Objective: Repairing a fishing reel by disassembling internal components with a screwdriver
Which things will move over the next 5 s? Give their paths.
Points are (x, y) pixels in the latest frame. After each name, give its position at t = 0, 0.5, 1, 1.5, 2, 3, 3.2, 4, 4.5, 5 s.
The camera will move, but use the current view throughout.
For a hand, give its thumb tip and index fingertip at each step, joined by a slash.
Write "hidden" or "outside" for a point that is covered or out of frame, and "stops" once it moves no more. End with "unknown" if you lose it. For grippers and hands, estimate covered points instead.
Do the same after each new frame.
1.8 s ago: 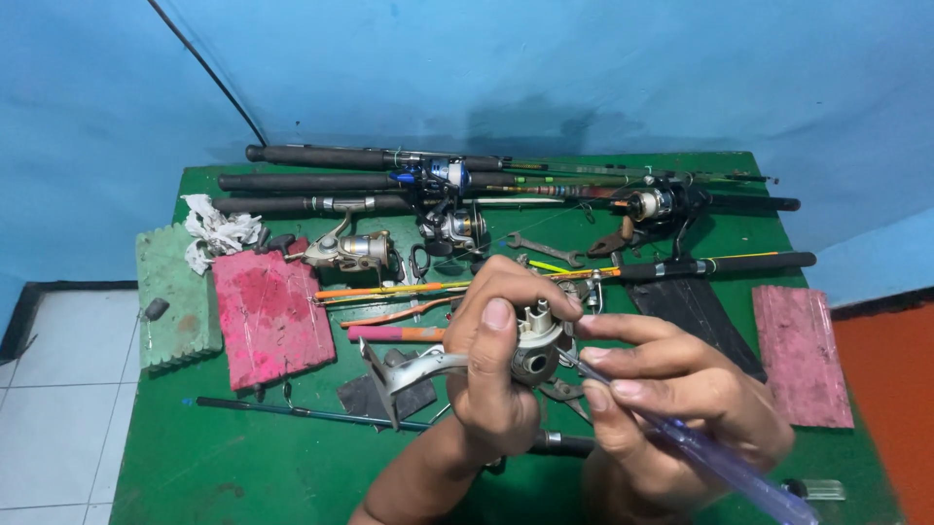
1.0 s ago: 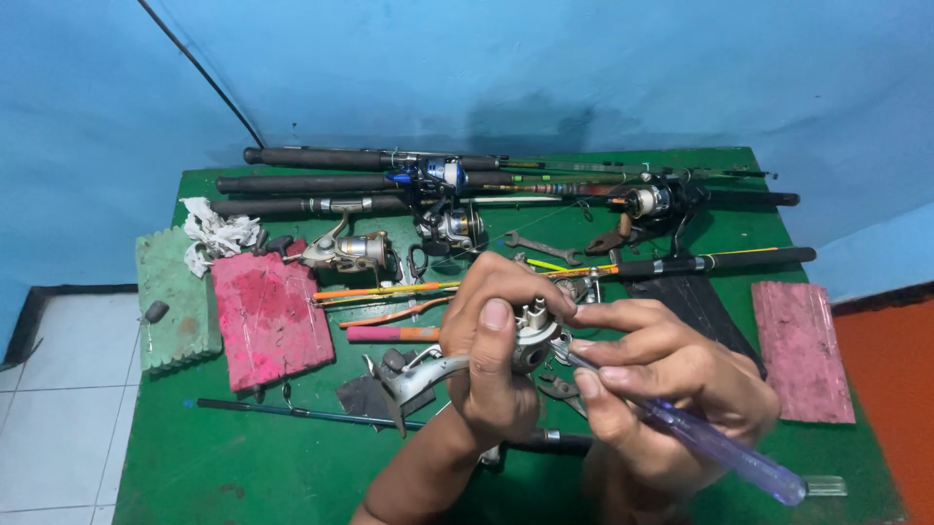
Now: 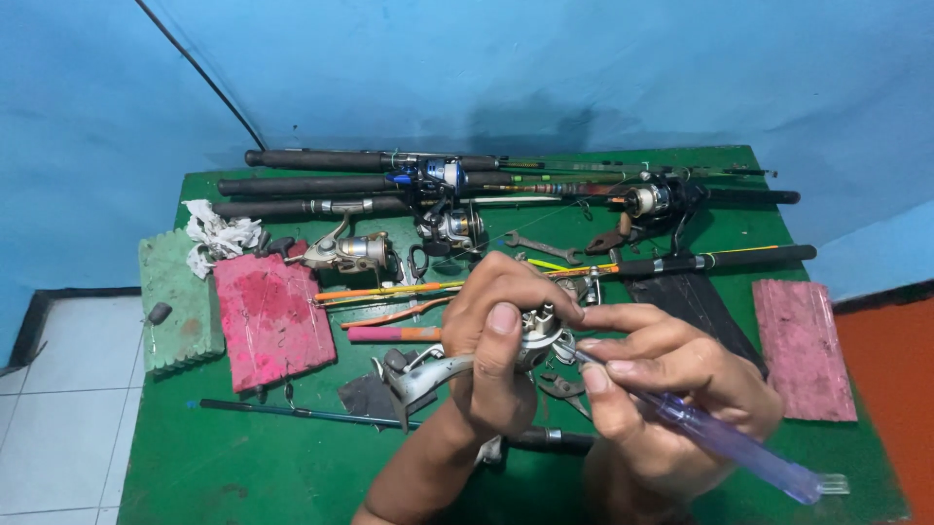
silver spinning reel body: (534, 346) (536, 347) (529, 349) (529, 349) (524, 357) (532, 353) (532, 346) (522, 322) stops
purple-handled screwdriver: (699, 424) (706, 415) (688, 423) (685, 452) (692, 438) (693, 435) (688, 452) (710, 432) (704, 429) (701, 437)
left hand: (512, 313)/(570, 314) (510, 315)/(573, 315) (494, 312)/(558, 311) (495, 316)/(560, 314) (488, 315)/(553, 317) (497, 322)/(563, 313) (493, 331)/(564, 306) (468, 271)/(552, 279) (480, 287)/(543, 254) (489, 288)/(552, 249)
right hand: (595, 381)/(627, 379) (601, 380)/(633, 373) (583, 385)/(622, 381) (576, 392)/(619, 393) (587, 401)/(628, 394) (584, 384)/(633, 378) (582, 397)/(637, 387) (620, 386)/(666, 366) (607, 377)/(652, 362) (610, 379)/(655, 364)

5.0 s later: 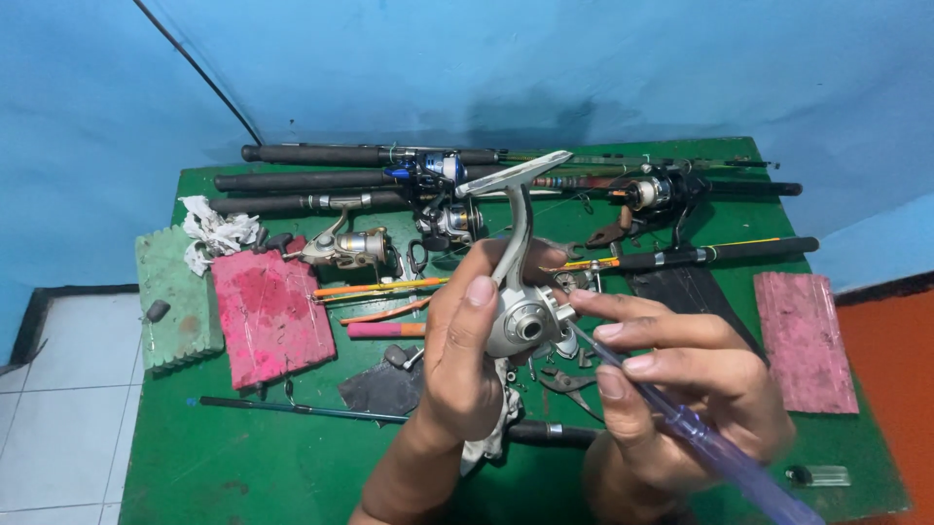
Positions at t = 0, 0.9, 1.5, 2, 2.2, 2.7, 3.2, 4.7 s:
silver spinning reel body: (521, 321) (521, 329) (527, 338) (524, 337) (525, 336) (521, 335) (526, 343) (531, 364)
purple-handled screwdriver: (698, 435) (633, 441) (636, 440) (636, 440) (639, 440) (639, 438) (676, 420) (674, 408)
left hand: (483, 288)/(547, 248) (478, 314)/(529, 262) (488, 323)/(531, 274) (482, 315)/(534, 281) (485, 314)/(536, 280) (481, 314)/(529, 276) (494, 310)/(548, 306) (491, 295)/(549, 359)
right hand: (606, 378)/(651, 362) (564, 391)/(605, 393) (572, 398)/(606, 397) (560, 390)/(594, 393) (563, 393)/(594, 393) (556, 391)/(589, 394) (567, 386)/(611, 381) (578, 404)/(596, 393)

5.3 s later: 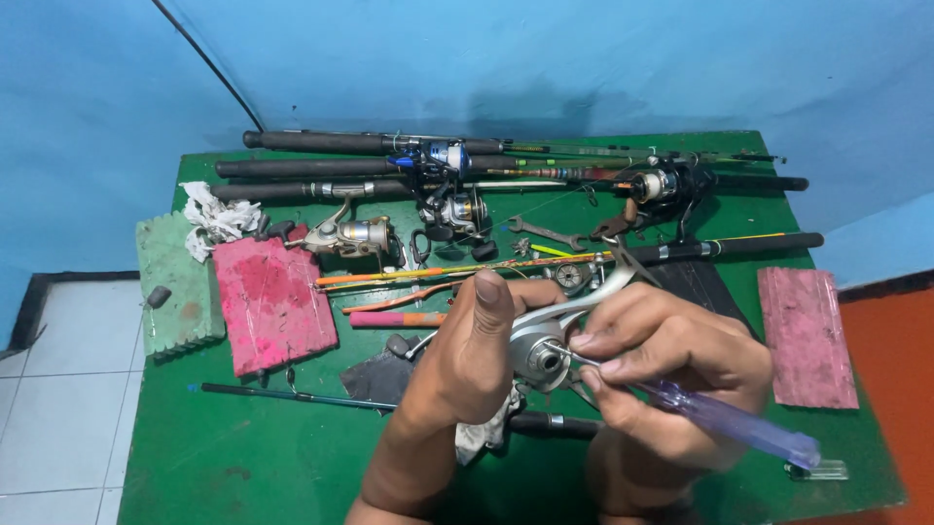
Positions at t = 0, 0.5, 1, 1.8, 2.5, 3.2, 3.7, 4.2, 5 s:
silver spinning reel body: (539, 351) (532, 352) (528, 349) (531, 303) (538, 311) (542, 300) (538, 297) (533, 302) (529, 308)
purple-handled screwdriver: (690, 405) (685, 387) (671, 374) (752, 400) (741, 374) (695, 421) (674, 415) (664, 418) (659, 421)
left hand: (482, 275)/(554, 354) (477, 268)/(556, 349) (488, 266)/(547, 317) (429, 263)/(574, 255) (587, 319)/(586, 310) (461, 288)/(575, 254) (463, 282)/(569, 250) (457, 288)/(562, 254) (455, 296)/(559, 258)
right hand: (604, 400)/(619, 381) (600, 395)/(612, 369) (599, 390)/(591, 361) (679, 373)/(719, 350) (640, 355)/(683, 335) (626, 370)/(670, 361) (597, 365)/(642, 364) (586, 370)/(632, 369) (584, 379)/(632, 374)

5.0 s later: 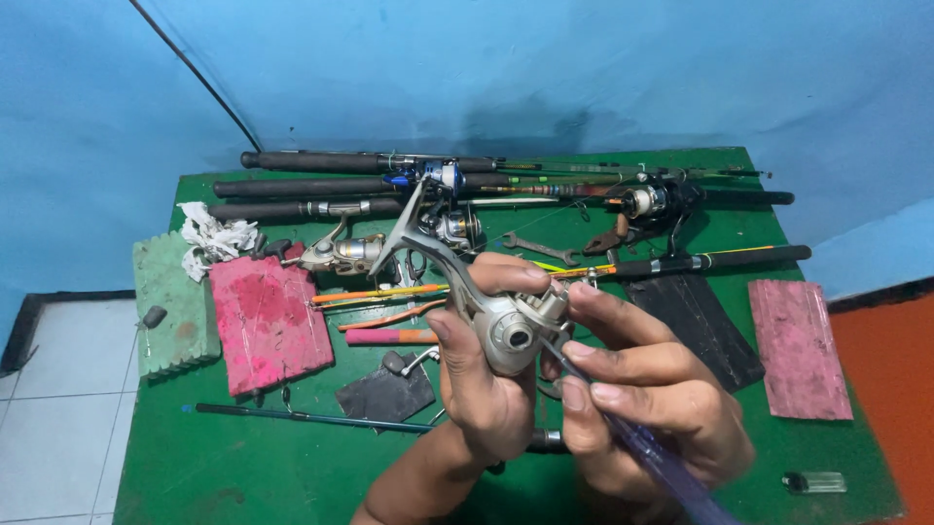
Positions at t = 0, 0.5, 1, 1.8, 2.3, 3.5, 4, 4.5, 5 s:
purple-handled screwdriver: (639, 442) (634, 441) (644, 441) (628, 438) (642, 443) (655, 448) (645, 437) (677, 407) (653, 429)
left hand: (437, 321)/(538, 282) (431, 330)/(534, 283) (446, 352)/(542, 284) (460, 354)/(545, 287) (458, 347)/(544, 281) (445, 338)/(540, 284) (443, 337)/(541, 282) (430, 322)/(542, 279) (434, 332)/(542, 281)
right hand: (567, 400)/(611, 396) (562, 392)/(607, 392) (578, 397)/(624, 393) (555, 383)/(590, 393) (562, 383)/(607, 386) (574, 395)/(620, 395) (559, 381)/(599, 386) (585, 377)/(635, 370) (568, 384)/(613, 378)

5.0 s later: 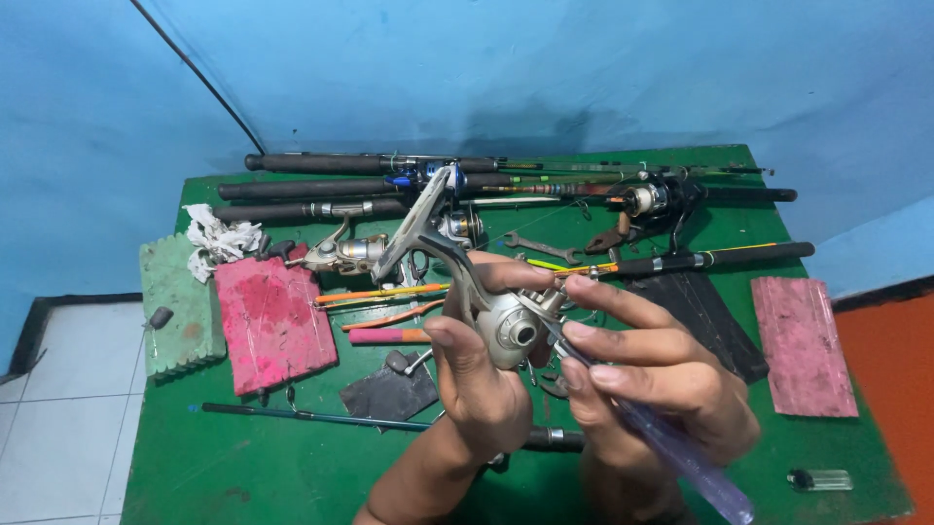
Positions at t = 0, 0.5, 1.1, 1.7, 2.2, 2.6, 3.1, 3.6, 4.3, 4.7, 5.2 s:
silver spinning reel body: (512, 327) (514, 331) (524, 329) (508, 324) (505, 314) (502, 300) (516, 303) (553, 275) (552, 273) (556, 273) (567, 277)
purple-handled screwdriver: (651, 426) (646, 414) (696, 368) (685, 381) (726, 411) (708, 406) (671, 419) (677, 410) (670, 417) stops
left hand: (432, 329)/(539, 279) (432, 329)/(543, 282) (442, 331)/(546, 276) (560, 311)/(559, 296) (486, 275)/(510, 300) (422, 277)/(525, 223) (445, 294)/(527, 218) (519, 279)/(503, 189) (509, 291)/(512, 212) (528, 294)/(533, 229) (540, 302)/(542, 230)
right hand: (567, 381)/(611, 375) (559, 372)/(600, 370) (639, 358)/(661, 333) (598, 348)/(644, 331) (654, 374)/(700, 357) (624, 367)/(683, 352) (586, 374)/(645, 359) (602, 354)/(655, 349) (588, 351)/(645, 349) (603, 343)/(653, 348) (601, 339)/(664, 352)

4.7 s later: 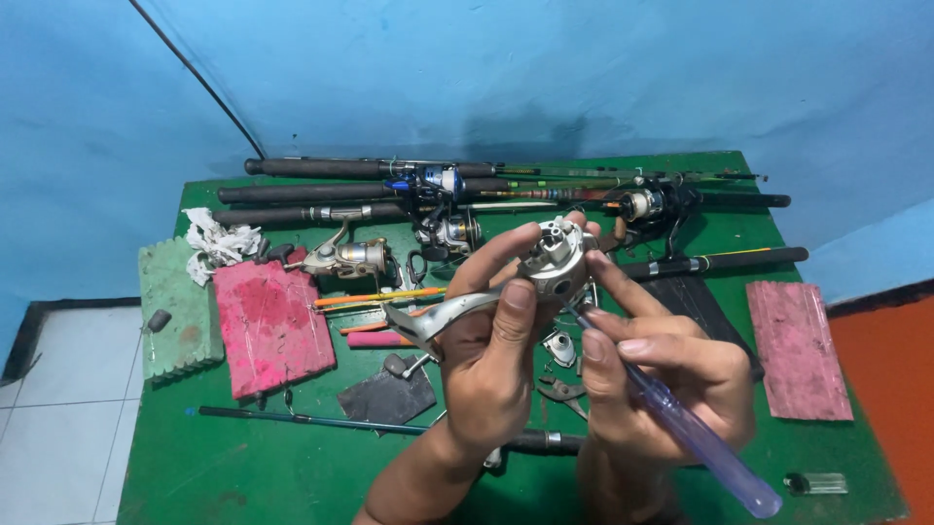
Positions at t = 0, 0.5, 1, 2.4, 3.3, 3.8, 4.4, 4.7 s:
silver spinning reel body: (552, 273) (562, 276) (579, 293) (572, 322) (544, 354) (527, 346) (538, 337) (537, 341)
purple-handled screwdriver: (676, 419) (670, 416) (700, 387) (736, 415) (693, 438) (767, 397) (708, 420) (722, 374)
left hand: (524, 292)/(529, 230) (536, 300)/(537, 231) (553, 301)/(568, 243) (537, 300)/(572, 268) (492, 299)/(555, 308) (461, 286)/(533, 295) (520, 313)/(520, 293) (506, 294)/(528, 288)
right hand: (597, 341)/(646, 345) (596, 337)/(657, 349) (611, 337)/(674, 340) (658, 374)/(725, 367) (597, 395)/(638, 392) (705, 367)/(752, 356) (612, 374)/(674, 368) (642, 353)/(689, 349)

